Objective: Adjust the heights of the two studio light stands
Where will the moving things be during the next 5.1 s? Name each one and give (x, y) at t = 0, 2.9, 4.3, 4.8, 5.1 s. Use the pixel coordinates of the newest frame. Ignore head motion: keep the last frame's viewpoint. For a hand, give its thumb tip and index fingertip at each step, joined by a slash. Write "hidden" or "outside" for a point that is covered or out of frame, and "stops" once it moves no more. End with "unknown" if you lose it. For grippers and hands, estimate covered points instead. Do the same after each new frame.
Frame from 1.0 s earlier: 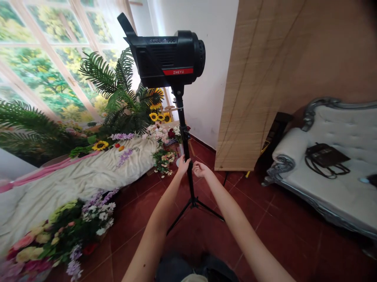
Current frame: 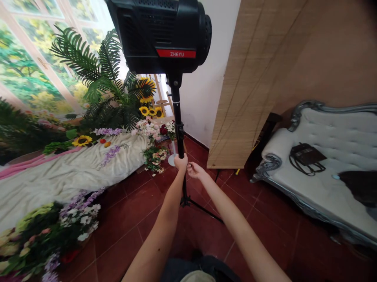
black light stand with red-striped ZHEYU LED light: (180, 135) (179, 144) (182, 149) stops

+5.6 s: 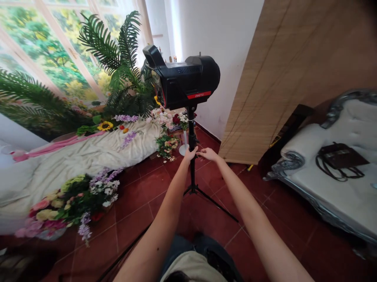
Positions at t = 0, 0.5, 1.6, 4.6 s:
right hand: (196, 153)/(200, 157) (199, 153)/(201, 158) (109, 265)/(114, 266) unknown

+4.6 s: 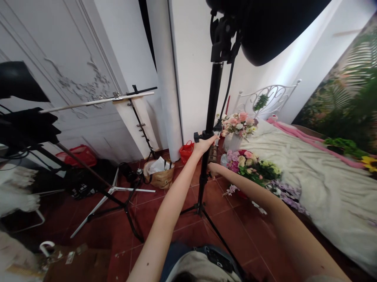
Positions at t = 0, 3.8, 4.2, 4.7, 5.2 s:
black light stand with dome lamp: (208, 135) hidden (206, 150) (206, 153) (206, 156)

